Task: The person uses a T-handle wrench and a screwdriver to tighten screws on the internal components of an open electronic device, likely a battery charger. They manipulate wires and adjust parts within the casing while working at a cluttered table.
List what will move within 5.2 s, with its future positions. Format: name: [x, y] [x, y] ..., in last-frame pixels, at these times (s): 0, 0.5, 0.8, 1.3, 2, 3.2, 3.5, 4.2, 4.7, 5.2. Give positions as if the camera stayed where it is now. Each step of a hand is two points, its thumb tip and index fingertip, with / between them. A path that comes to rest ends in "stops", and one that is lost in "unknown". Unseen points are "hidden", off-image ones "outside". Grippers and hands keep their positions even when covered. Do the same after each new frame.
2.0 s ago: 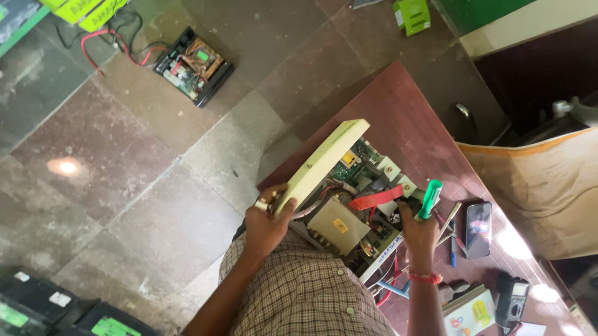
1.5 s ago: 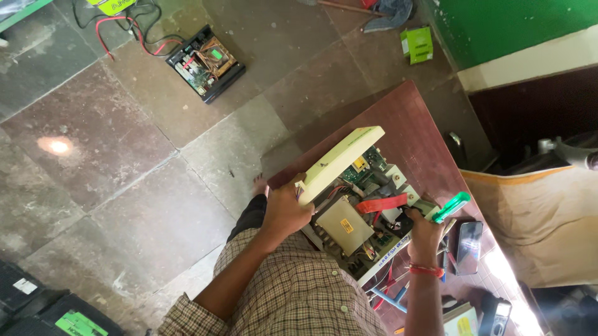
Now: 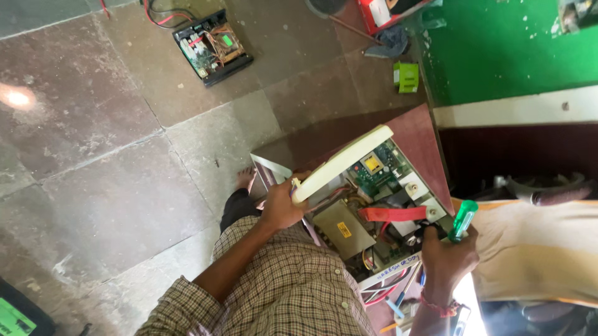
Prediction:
open cream-cased inverter unit: [364, 213] [374, 222] [372, 208] [369, 205] [360, 207] [350, 200] [344, 200] [413, 218] [363, 216] [354, 219]
green-handled screwdriver: [462, 222] [478, 267] [475, 242] [459, 226] [420, 216] [422, 244] [423, 246] [430, 243] [424, 259] [423, 262]
left hand: [305, 201]/[307, 174] [312, 198]/[312, 175] [313, 189]/[315, 165] [315, 183]/[323, 157] [323, 186]/[326, 163] [285, 186]/[281, 187] [279, 190]/[279, 190] [417, 158]/[419, 156] [379, 153]/[379, 157] [370, 156]/[370, 161]
right hand: [431, 229]/[457, 224] [441, 244]/[480, 244] [444, 243]/[474, 240] [426, 229]/[448, 230] [395, 221]/[404, 221] [414, 255]/[420, 258] [415, 260]/[422, 259] [420, 255]/[425, 255] [416, 265]/[417, 265] [415, 266]/[417, 269]

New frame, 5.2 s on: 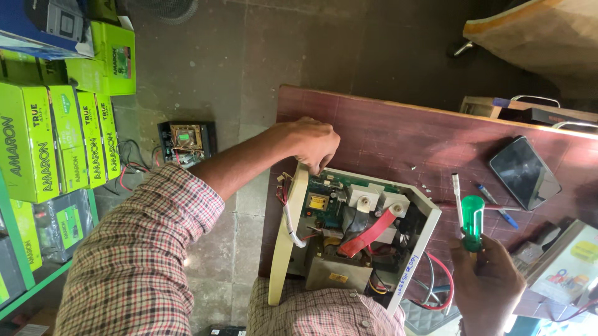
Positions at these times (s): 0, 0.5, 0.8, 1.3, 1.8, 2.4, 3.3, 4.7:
green-handled screwdriver: [472, 225] [474, 222] [502, 235] [418, 238] [318, 186] [304, 204] [297, 208] [340, 190]
left hand: [310, 171]/[320, 168] [314, 170]/[322, 164] [313, 167]/[318, 166] [324, 157]/[330, 161] [317, 185]/[320, 171] [311, 193]/[307, 185] [305, 194]/[302, 188] [279, 256]/[277, 244]
right hand: [455, 243]/[465, 240] [461, 249]/[464, 236] [476, 251]/[474, 237] [394, 234]/[471, 224] [323, 185]/[326, 181] [318, 202]/[299, 210] [312, 206]/[294, 216] [343, 191]/[360, 187]

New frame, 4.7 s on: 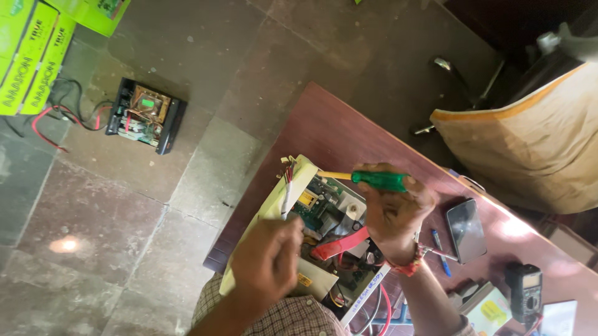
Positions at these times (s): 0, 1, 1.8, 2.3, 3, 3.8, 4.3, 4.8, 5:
open cream-cased inverter unit: [320, 247] [323, 250] [326, 251] [327, 252] [335, 252] [342, 249] stops
green-handled screwdriver: [374, 179] [366, 165] [394, 167] [419, 177] [439, 189] [370, 173] hidden hidden hidden
left hand: [292, 229]/[294, 216] [354, 199]/[309, 178] [353, 200]/[314, 177] [353, 192]/[310, 161] [358, 205]/[320, 174] [380, 224]/[364, 194] [365, 194]/[361, 166] [311, 173]/[313, 156] [296, 193]/[294, 172]
right hand: [366, 185]/[405, 175] [358, 171]/[393, 157] [381, 173]/[429, 160] [402, 183]/[464, 173] [419, 191]/[486, 190] [387, 183]/[370, 172] [371, 176]/[361, 168] [350, 173]/[344, 173] [341, 177]/[337, 174]

